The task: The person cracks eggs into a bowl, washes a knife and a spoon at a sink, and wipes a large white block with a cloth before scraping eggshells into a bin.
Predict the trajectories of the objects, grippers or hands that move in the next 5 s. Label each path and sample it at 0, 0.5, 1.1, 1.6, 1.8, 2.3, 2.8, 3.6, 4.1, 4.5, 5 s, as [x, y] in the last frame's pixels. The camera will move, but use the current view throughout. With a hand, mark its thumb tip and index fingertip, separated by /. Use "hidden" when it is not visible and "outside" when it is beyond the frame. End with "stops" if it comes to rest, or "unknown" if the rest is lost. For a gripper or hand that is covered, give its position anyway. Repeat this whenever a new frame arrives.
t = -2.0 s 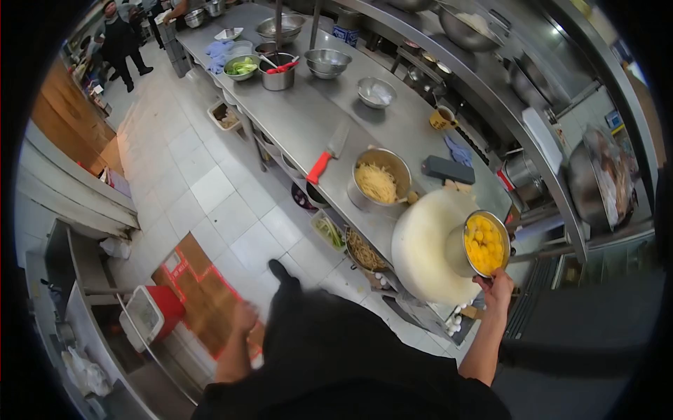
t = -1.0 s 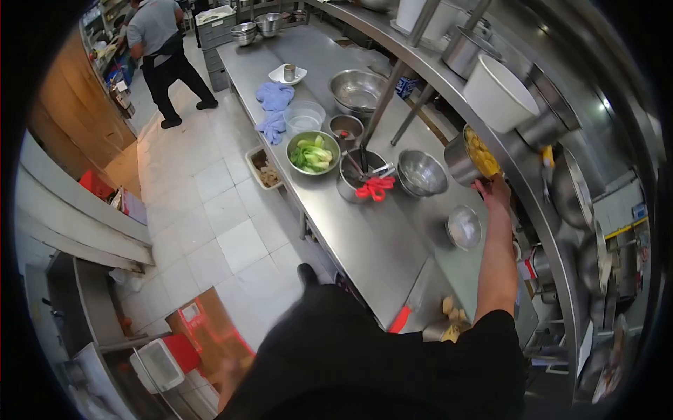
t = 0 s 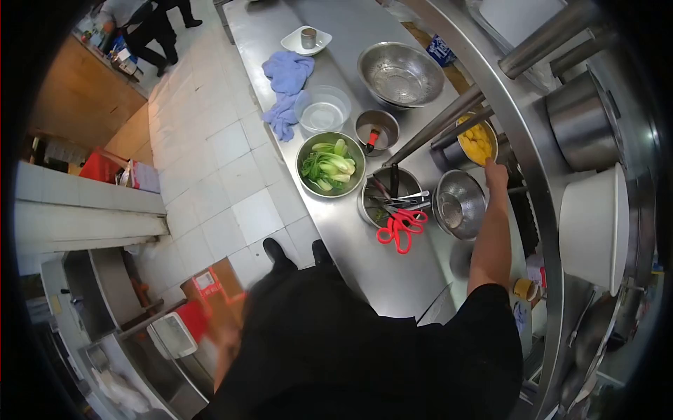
small long-handled metal spoon: hidden hidden hidden [482, 142] [477, 147] [480, 150] [489, 155] [487, 148] [485, 140] [487, 142] [485, 145]
left hand: [239, 319]/[237, 316] [215, 250]/[214, 245] [238, 291]/[239, 291] [240, 299]/[239, 297] [237, 303]/[241, 302] [232, 271]/[232, 268] [240, 282]/[237, 281] [239, 271]/[238, 272] [238, 276]/[240, 276] [239, 277]/[238, 278] [241, 273]/[239, 272]
right hand: [488, 160]/[489, 168] [415, 193]/[416, 189] [521, 166]/[525, 167] [488, 139]/[485, 140] [482, 147]/[483, 150] [487, 150]/[486, 149] [489, 154]/[490, 154] [485, 152]/[484, 152] [477, 141]/[480, 139] [485, 142]/[487, 142] [490, 149]/[493, 151]

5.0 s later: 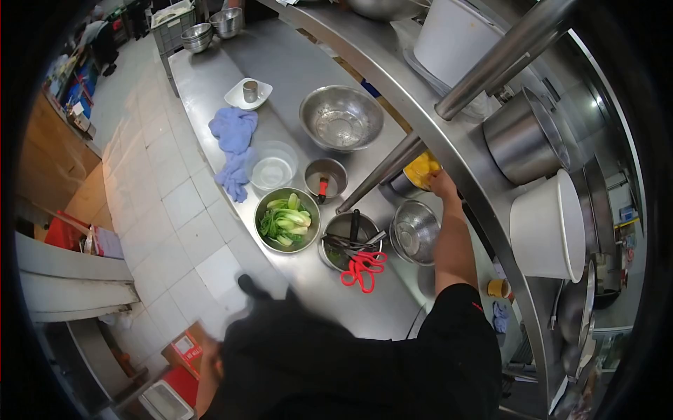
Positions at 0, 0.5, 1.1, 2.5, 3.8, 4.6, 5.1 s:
right hand: [436, 171]/[439, 173] [427, 175]/[426, 175] [432, 179]/[433, 178] [424, 177]/[425, 176] [418, 180]/[418, 179] [419, 180]/[420, 179] [430, 170]/[431, 167]

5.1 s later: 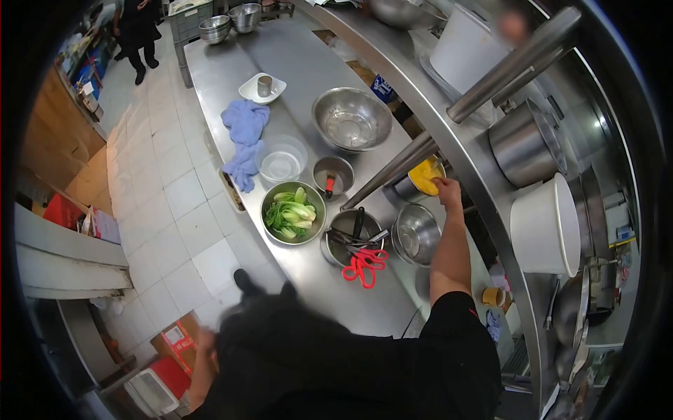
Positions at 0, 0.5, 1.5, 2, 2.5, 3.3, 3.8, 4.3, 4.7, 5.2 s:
right hand: [434, 176]/[434, 173] [430, 179]/[428, 179] [427, 178]/[427, 179] [433, 176]/[435, 173] [426, 180]/[427, 180] [429, 175]/[427, 175] [428, 181]/[429, 182] [424, 183]/[425, 183] [434, 177]/[435, 178] [421, 183]/[421, 183]

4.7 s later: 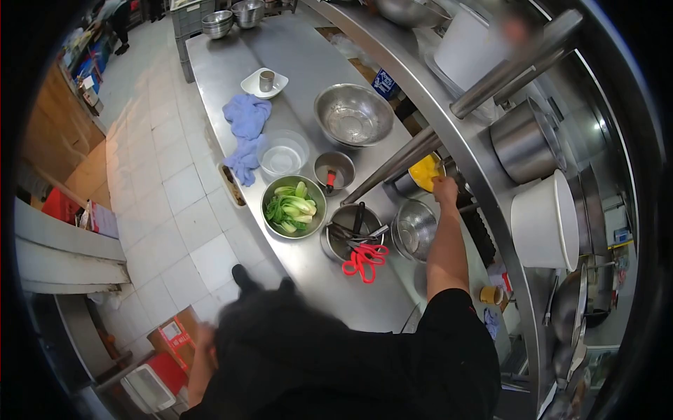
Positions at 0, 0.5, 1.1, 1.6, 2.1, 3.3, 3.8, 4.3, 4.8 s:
small long-handled metal spoon: [437, 169] [429, 177] [436, 170] [437, 187] [438, 205] [419, 176] [414, 177] [419, 177] [409, 189]
left hand: [218, 324]/[216, 320] [219, 320]/[216, 316] [215, 322]/[218, 323] [212, 309]/[208, 304] [316, 246]/[320, 231] [416, 186]/[412, 188] [411, 184]/[406, 187] [415, 186]/[408, 188] [402, 199]/[395, 208]
right hand: [434, 174]/[435, 175] [421, 180]/[421, 180] [432, 172]/[429, 172] [467, 174]/[469, 170] [442, 201]/[440, 200] [452, 171]/[451, 173] [447, 177]/[447, 180] [449, 183]/[449, 187] [453, 187]/[452, 191]

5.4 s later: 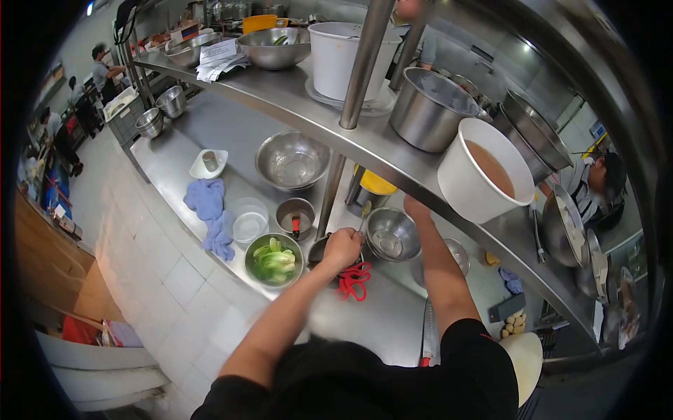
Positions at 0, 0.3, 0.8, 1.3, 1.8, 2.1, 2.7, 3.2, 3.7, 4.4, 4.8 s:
small long-handled metal spoon: [364, 216] [358, 219] [387, 279] outside hidden hidden hidden hidden hidden hidden hidden
large round metal spoon: hidden [388, 227] [380, 270] outside hidden hidden hidden hidden hidden hidden hidden
left hand: [360, 229]/[359, 238] [354, 234]/[354, 243] [374, 301]/[368, 311] outside unknown
right hand: [407, 187]/[406, 193] [404, 195]/[399, 199] [373, 316]/[363, 318] outside unknown

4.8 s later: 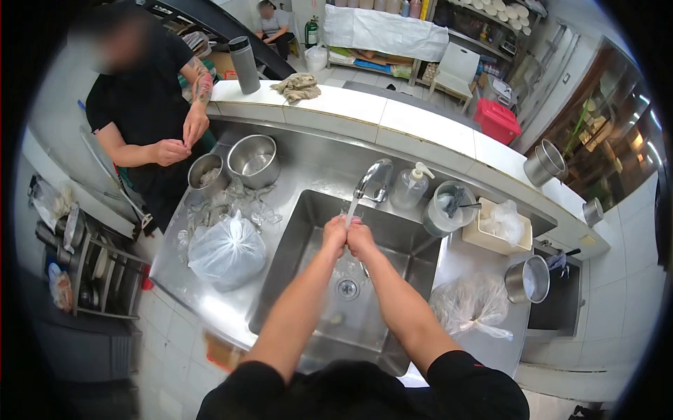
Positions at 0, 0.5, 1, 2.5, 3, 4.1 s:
small long-handled metal spoon: [363, 267] [335, 227] [342, 231] [314, 369] outside hidden
left hand: [346, 211]/[352, 215] [330, 204]/[338, 208] [342, 220]/[347, 222] outside outside outside
right hand: [348, 224]/[345, 230] [341, 233]/[337, 242] [345, 223]/[344, 226] [332, 376]/[332, 381] outside unknown

